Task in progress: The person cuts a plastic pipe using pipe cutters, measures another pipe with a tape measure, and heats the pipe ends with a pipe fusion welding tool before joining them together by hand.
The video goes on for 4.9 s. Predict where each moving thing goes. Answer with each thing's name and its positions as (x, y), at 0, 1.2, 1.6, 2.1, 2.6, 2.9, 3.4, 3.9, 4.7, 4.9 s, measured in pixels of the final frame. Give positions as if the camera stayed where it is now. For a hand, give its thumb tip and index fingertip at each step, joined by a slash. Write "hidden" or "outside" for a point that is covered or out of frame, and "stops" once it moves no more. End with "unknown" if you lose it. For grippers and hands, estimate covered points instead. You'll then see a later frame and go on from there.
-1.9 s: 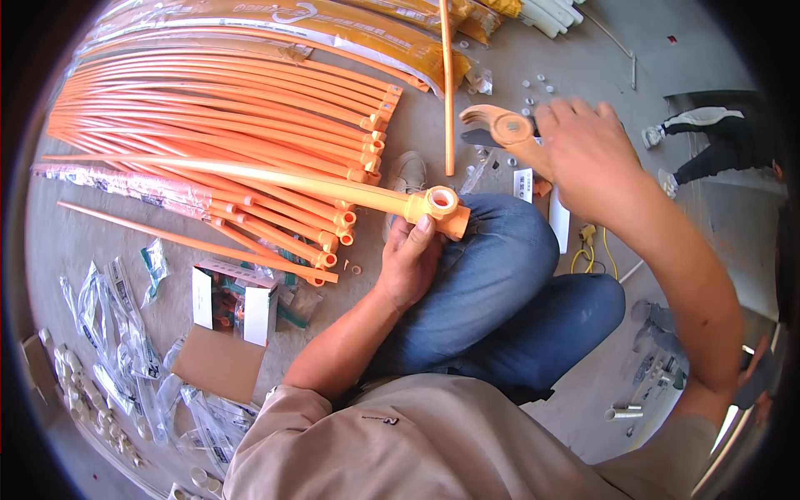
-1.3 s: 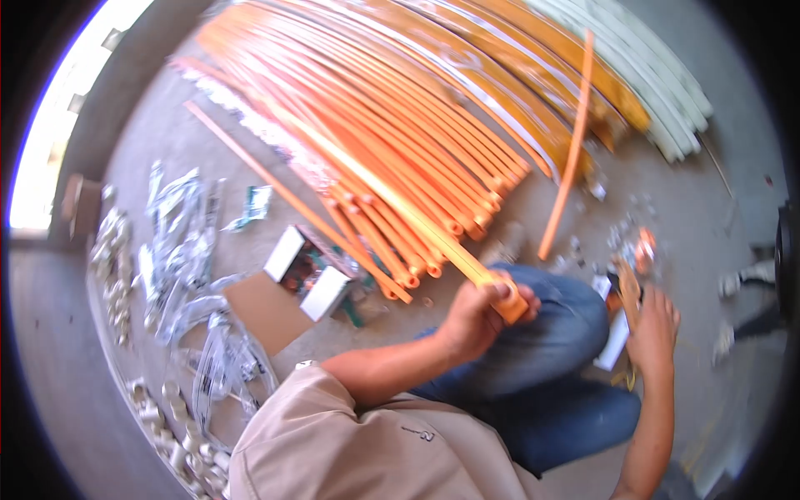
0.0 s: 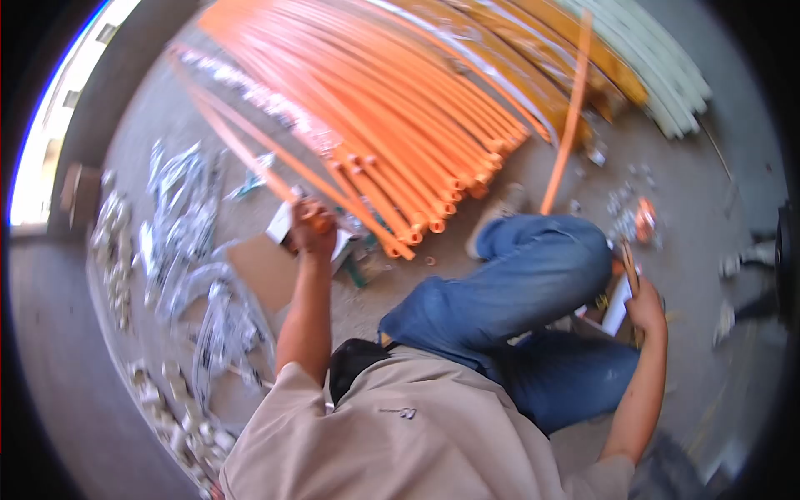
orange pipe cutter: (630, 275) (691, 270) (697, 268) (695, 267) (685, 266) (670, 272) (669, 283) (679, 307) (624, 309) (612, 302)
plain orange pipe: (575, 110) (575, 110) (575, 110) (573, 109) (560, 123) (541, 151) (492, 140) (505, 144) (523, 158) (523, 166)
left hand: (294, 195)/(306, 202) (528, 177)/(526, 172) (550, 198)/(557, 199) (555, 196)/(554, 193) (642, 231)/(640, 201) (648, 246)/(644, 217) (637, 262)/(626, 236) (621, 236)/(615, 211) (565, 224)/(561, 210) (558, 224)/(554, 210)
right hand: (633, 296)/(631, 280) (676, 283)/(673, 259) (687, 278)/(683, 257) (685, 276)/(683, 256) (668, 289)/(672, 264) (653, 299)/(663, 269) (654, 303)/(653, 271) (668, 320)/(671, 299) (617, 312)/(617, 315) (603, 311)/(611, 309)

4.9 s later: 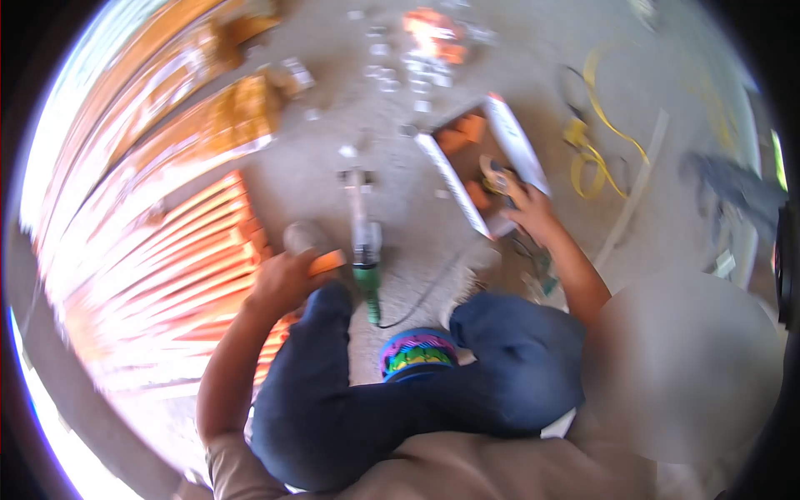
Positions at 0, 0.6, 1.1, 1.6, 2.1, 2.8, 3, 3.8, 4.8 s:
orange pipe cutter: (505, 182) (504, 172) (510, 165) stops
plain orange pipe: (238, 306) (230, 296) (166, 285) outside (390, 0) outside (515, 6) (551, 56) (174, 383)
bunch of orange pipes with fittings: (169, 281) (169, 281) (169, 281) (169, 281) (173, 306) (173, 321) (135, 328) stops
orange pipe with tee fitting: hidden hidden hidden hidden hidden hidden (140, 270) (171, 229) (134, 240)
left hand: (329, 272)/(310, 262) (325, 258)/(309, 254) (338, 254)/(337, 251) (287, 228)/(293, 214) (242, 194)/(221, 174) (252, 251)/(238, 242) (242, 202)/(231, 185) (306, 198)/(298, 187) unknown
right hand: (504, 210)/(514, 184) (508, 171)/(511, 183) (390, 177)/(382, 129) (366, 47)/(381, 68) (407, 79)/(410, 92) (502, 105)/(489, 111) (496, 86)/(483, 94) (517, 79)/(494, 72) (505, 323)/(495, 257)

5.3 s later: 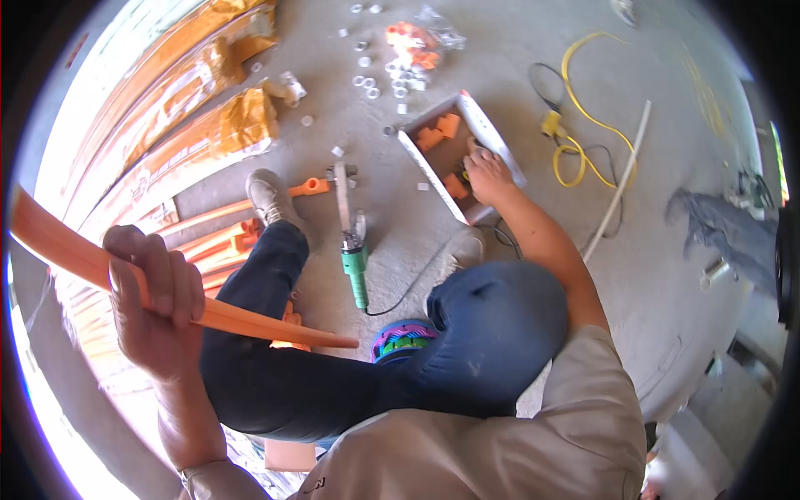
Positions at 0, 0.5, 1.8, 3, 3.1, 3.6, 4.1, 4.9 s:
plain orange pipe: (138, 285) (78, 228) hidden hidden hidden (37, 344) (133, 312) (170, 272)
yellow and black tape measure: (468, 175) hidden (424, 240) (232, 441) (233, 440) (339, 379) (458, 349) (494, 262)
left hand: (112, 255)/(139, 231) (121, 239)/(140, 233) (91, 374)/(109, 359) (83, 341)/(145, 321) (85, 336)/(149, 319) (44, 354)/(66, 339) (64, 331)/(82, 329) (82, 309)/(101, 300)
right hand: (476, 172)/(471, 162) (470, 172)/(467, 155) (392, 277)/(363, 217) (106, 407)/(141, 410) (103, 401)/(138, 405) (250, 370)/(287, 353) (421, 312)/(442, 298) (470, 271)/(466, 256)

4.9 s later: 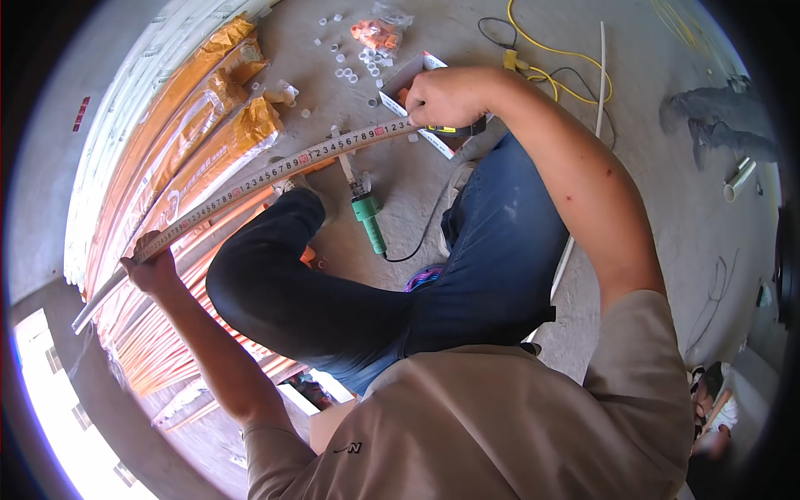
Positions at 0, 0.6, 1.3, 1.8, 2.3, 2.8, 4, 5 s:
plain orange pipe: (200, 225) (165, 131) (158, 158) (149, 157) (152, 177) (166, 197) (171, 170) (181, 174)
orange pipe with tee fitting: (104, 339) (104, 339) (104, 339) (104, 339) (185, 190) (200, 170) (191, 144) (191, 144)
yellow and black tape measure: (450, 126) (389, 145) (486, 124) (465, 124) (447, 124) stops
green pipe fusion welding tool: (361, 197) (361, 197) (361, 197) (361, 197) (361, 197) (361, 197) (367, 181) (377, 178)
left hand: (120, 260)/(138, 246) (86, 128)/(120, 118) (106, 139)/(126, 144) (103, 146)/(118, 158) (107, 181)/(126, 187) (110, 210)/(127, 220) (149, 168)/(171, 171) (151, 176)/(172, 175)
right hand: (418, 120)/(419, 120) (337, 130)/(350, 138) (466, 92)/(465, 106) (424, 116)/(428, 100) (295, 159)/(302, 159) (319, 155)/(322, 153) (364, 203)/(383, 194) (384, 205)/(388, 207)

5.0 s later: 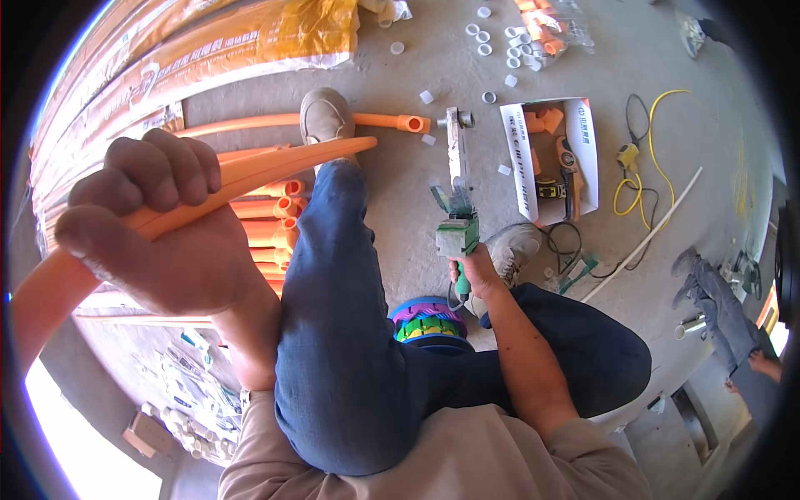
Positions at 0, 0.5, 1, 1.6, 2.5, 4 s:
plain orange pipe: (169, 212) (166, 214) (144, 232) (142, 128) (598, 110) (461, 88)
green pipe fusion welding tool: (459, 215) (442, 212) (443, 209) (440, 207) stops
left hand: (63, 235)/(136, 204) (73, 220)/(136, 216) (67, 241)/(144, 227) unknown
right hand: (448, 249)/(451, 253) (441, 243)/(443, 250) (439, 235)/(447, 233) (451, 234)/(463, 231) (456, 236)/(466, 234) (450, 242)/(458, 241)

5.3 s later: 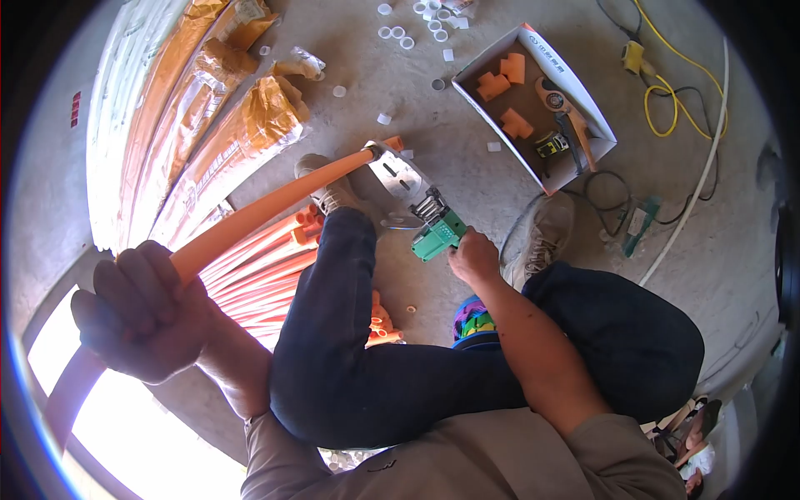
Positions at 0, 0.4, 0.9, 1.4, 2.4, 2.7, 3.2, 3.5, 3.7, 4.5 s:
plain orange pipe: (188, 262) (197, 250) (208, 242) (212, 254) (211, 248) (257, 220) (175, 272) (179, 265) (187, 263) (203, 252)
left hand: (88, 305)/(125, 329) (101, 279)/(125, 291) (90, 313)/(121, 326) (103, 322)/(135, 343) (150, 337)/(148, 315) (135, 320)/(146, 320) (93, 306)/(123, 304) (80, 302)/(127, 308) (87, 304)/(132, 315) (99, 303)/(134, 318)
right hand: (452, 243)/(467, 236) (452, 246)/(462, 242) (435, 252)/(448, 250) (437, 251)/(448, 249) (439, 252)/(452, 246) (450, 247)/(458, 242) (442, 245)/(457, 239) (442, 245)/(456, 240) stops

